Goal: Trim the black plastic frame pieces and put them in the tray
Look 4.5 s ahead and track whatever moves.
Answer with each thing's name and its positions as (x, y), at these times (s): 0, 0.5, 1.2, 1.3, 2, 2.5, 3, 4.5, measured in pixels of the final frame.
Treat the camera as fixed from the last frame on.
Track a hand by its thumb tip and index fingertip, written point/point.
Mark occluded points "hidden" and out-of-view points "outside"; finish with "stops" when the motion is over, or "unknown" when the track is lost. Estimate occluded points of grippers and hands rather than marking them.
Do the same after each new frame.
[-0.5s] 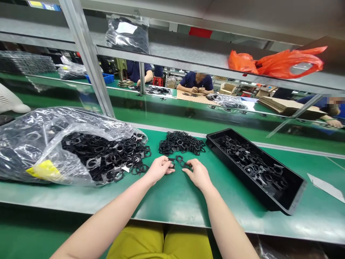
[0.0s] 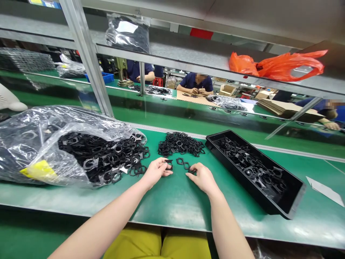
black plastic frame piece: (168, 166) (172, 169) (176, 177) (176, 177) (174, 175) (173, 174) (174, 174) (175, 172)
thin black ring piece: (192, 171) (195, 164) (178, 174) (178, 174) (175, 172) (174, 171) (176, 172) (177, 172)
left hand: (171, 162)/(169, 162) (174, 167)/(172, 168) (177, 174)/(177, 169) (177, 175)/(178, 169) (176, 177)/(178, 170) (172, 172)/(175, 169) (173, 175)/(177, 171) (173, 173)/(173, 169)
right hand: (189, 172)/(190, 172) (196, 162)/(196, 166) (178, 175)/(175, 173) (178, 174)/(176, 172) (178, 173)/(176, 173) (178, 172)/(177, 174) (179, 172)/(178, 172) (183, 175)/(180, 175)

